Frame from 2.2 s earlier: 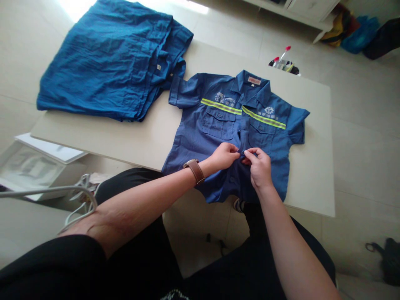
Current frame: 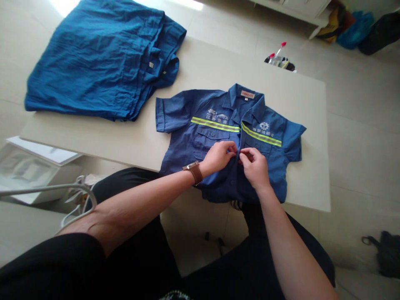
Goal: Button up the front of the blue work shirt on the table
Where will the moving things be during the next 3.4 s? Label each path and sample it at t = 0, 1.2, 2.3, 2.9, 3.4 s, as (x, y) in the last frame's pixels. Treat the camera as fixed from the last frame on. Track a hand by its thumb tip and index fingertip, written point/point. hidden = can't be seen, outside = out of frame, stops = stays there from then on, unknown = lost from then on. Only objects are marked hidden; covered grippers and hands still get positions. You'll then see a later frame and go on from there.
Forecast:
blue work shirt with yellow reflective stripes: (238, 143) (235, 145) (234, 163) stops
right hand: (240, 154)/(238, 154) (238, 154)/(240, 157) (239, 162)/(241, 156) stops

